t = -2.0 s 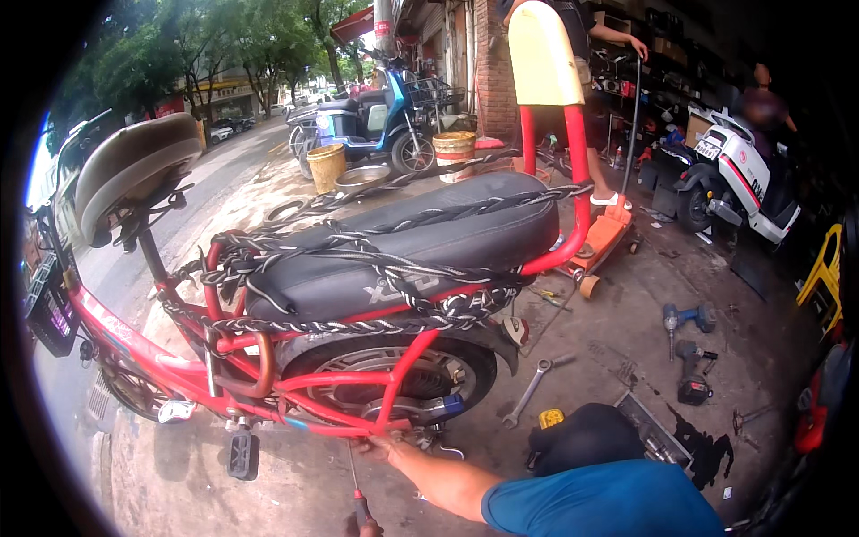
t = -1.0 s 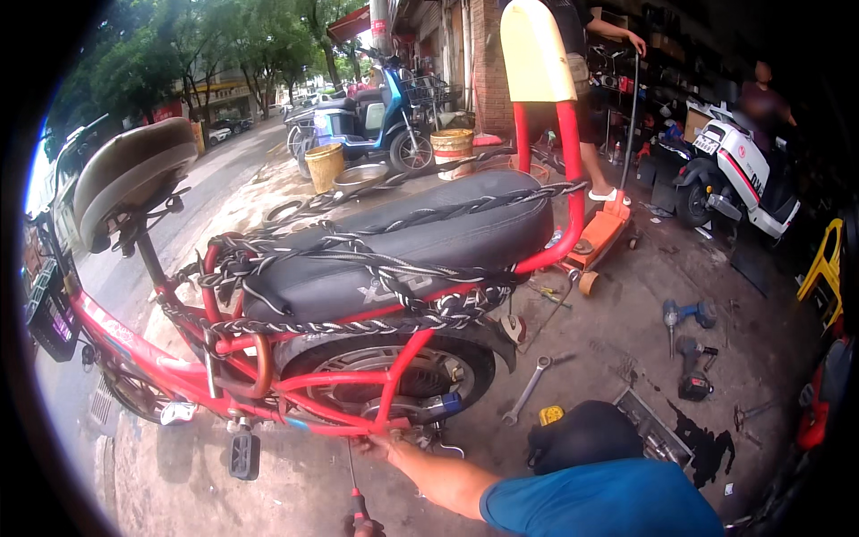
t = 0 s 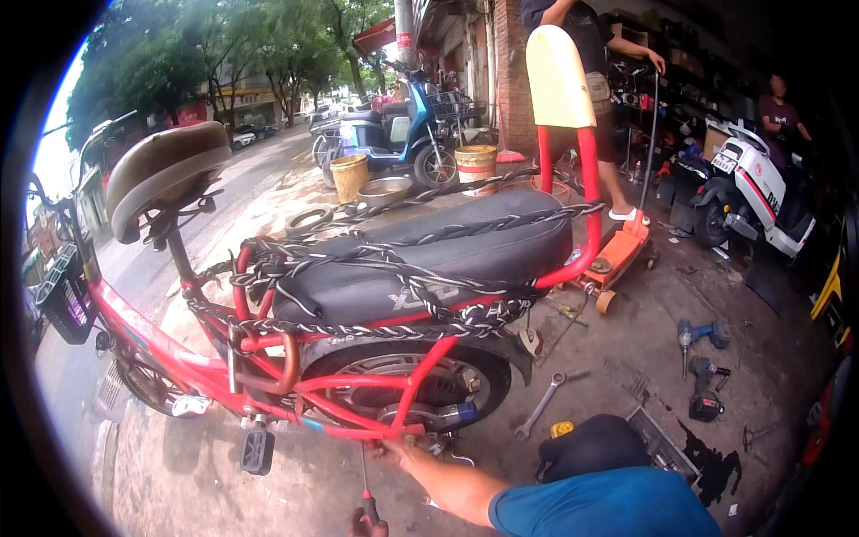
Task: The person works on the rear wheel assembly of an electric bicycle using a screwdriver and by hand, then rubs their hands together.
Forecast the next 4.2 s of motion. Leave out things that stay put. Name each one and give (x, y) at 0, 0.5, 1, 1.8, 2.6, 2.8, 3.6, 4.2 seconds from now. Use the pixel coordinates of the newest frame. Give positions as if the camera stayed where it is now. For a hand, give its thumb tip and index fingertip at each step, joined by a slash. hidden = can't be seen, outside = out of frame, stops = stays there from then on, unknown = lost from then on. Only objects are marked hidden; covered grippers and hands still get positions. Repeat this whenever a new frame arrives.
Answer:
right hand: (368, 429)/(363, 430) (371, 426)/(364, 427) (371, 428)/(365, 429) (375, 420)/(373, 424) (376, 413)/(378, 422) stops

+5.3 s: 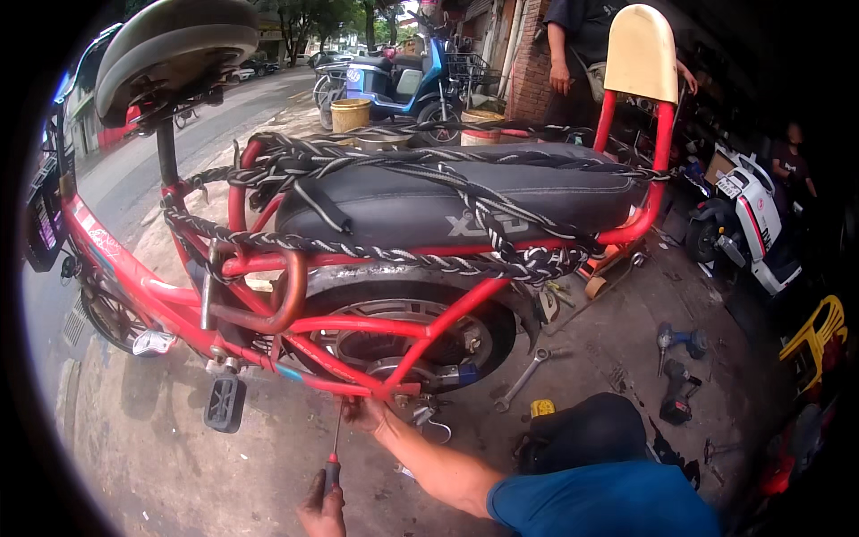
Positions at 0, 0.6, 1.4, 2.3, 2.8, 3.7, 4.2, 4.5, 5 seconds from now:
screwdriver with red and black handle: (334, 456) (322, 446) (325, 487) (342, 490) (339, 490) (335, 489) (314, 486) (298, 483) (298, 483)
left hand: (336, 491)/(323, 473) (339, 477)/(326, 451) (347, 516)/(322, 502) (361, 517)/(343, 511) (359, 508)/(340, 505) (355, 497)/(347, 496) (320, 368)/(328, 360) (311, 351)/(314, 339) (260, 352)/(267, 329)
right hand: (353, 380)/(350, 394) (346, 353)/(340, 363) (369, 368)/(356, 372) (430, 503)/(425, 500) (269, 527)/(262, 515) (531, 406)/(525, 397) (512, 431)/(501, 418) (516, 428)/(506, 420) (509, 429)/(504, 421)

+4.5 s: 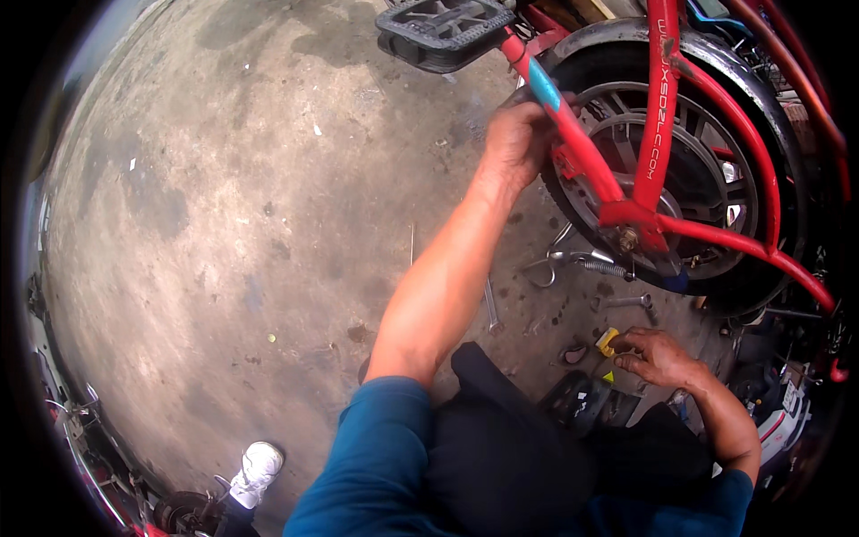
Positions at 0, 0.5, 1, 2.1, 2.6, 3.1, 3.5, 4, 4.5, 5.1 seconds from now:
left hand: (547, 100)/(556, 91) (491, 43)/(517, 32) (536, 81)/(563, 82) (502, 77)/(508, 73) (522, 63)/(535, 52) (510, 99)/(510, 108) (509, 142)/(521, 149) (506, 135)/(512, 145) (513, 176)/(513, 185) (641, 347)/(581, 332)
right hand: (623, 364)/(618, 344) (616, 357)/(612, 341) (615, 348)/(611, 332) (622, 348)/(618, 333) (620, 368)/(616, 350) (609, 372)/(609, 355) (516, 290)/(534, 251) (500, 245)/(488, 241) (537, 282)/(535, 273) (653, 442)/(637, 416)

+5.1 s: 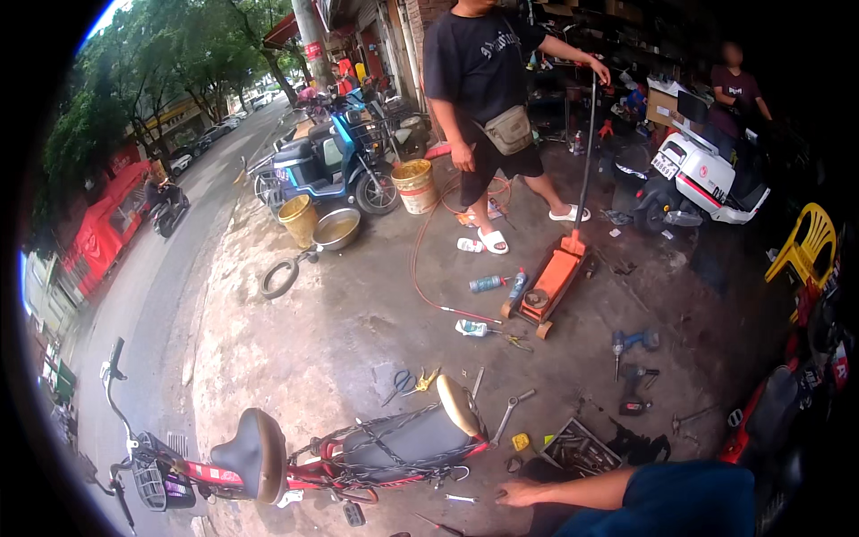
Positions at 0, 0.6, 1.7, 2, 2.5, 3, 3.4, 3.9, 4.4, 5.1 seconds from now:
left hand: (403, 534)/(408, 532) outside (325, 378)/(381, 365) (255, 227)/(355, 184) unknown
right hand: (497, 503)/(497, 494) (599, 433)/(602, 431) (667, 167)/(590, 169) (633, 179)/(542, 159) (573, 222)/(478, 222) (594, 243)/(516, 249) (639, 250)/(575, 245) (664, 262)/(613, 262) (661, 314)/(619, 314) (647, 305)/(597, 308)

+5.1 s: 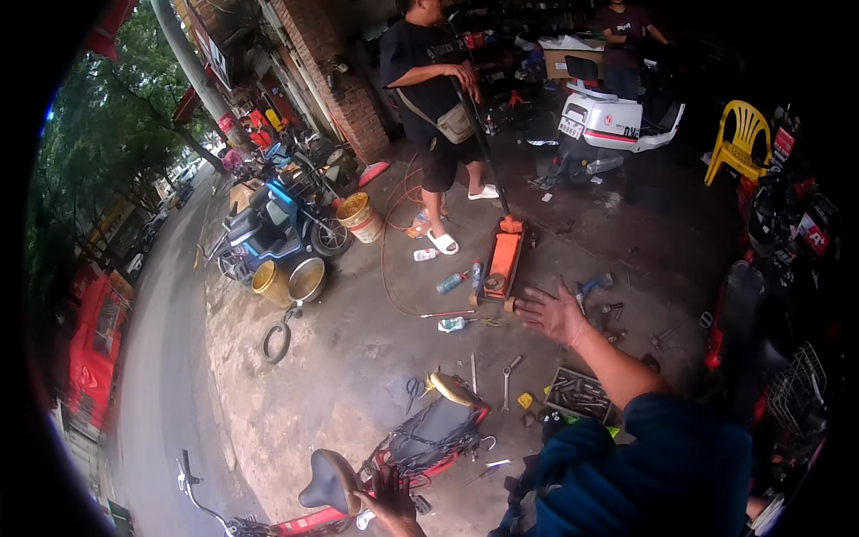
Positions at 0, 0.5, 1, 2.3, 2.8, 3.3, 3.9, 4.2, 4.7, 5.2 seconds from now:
left hand: (354, 493)/(378, 468) (344, 422)/(365, 401) (425, 458)/(406, 451) (451, 485)/(459, 488) (359, 433)/(381, 414) (368, 333)/(376, 307) (415, 330)/(412, 314) (446, 350)/(431, 328) (443, 341)/(427, 311) (443, 341)/(449, 318)
right hand: (561, 277)/(525, 290) (483, 273)/(455, 282) (500, 406)/(487, 392) (570, 372)/(580, 375) (604, 126)/(550, 126) (511, 129)/(442, 125) (433, 383)/(432, 327) (455, 387)/(450, 339) (509, 180)/(473, 175) (433, 385)/(422, 332)

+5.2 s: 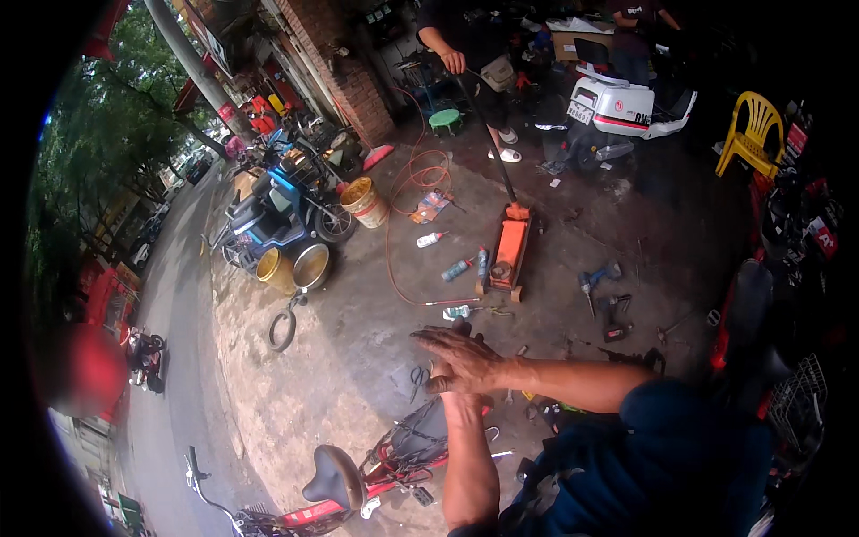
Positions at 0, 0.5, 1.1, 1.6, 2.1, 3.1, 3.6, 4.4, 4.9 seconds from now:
left hand: (439, 346)/(447, 320) (432, 351)/(439, 330) (442, 351)/(441, 334) (368, 364)/(394, 331) (369, 375)/(392, 352) (384, 371)/(406, 346) (383, 381)/(406, 355) (398, 428)/(420, 407) (350, 477)/(362, 450)
right hand: (428, 392)/(418, 337) (426, 383)/(414, 334) (439, 370)/(421, 323) (414, 302)/(420, 273) (414, 375)/(412, 330) (434, 385)/(423, 348) (441, 383)/(428, 348) (540, 392)/(550, 385) (643, 231)/(608, 224)

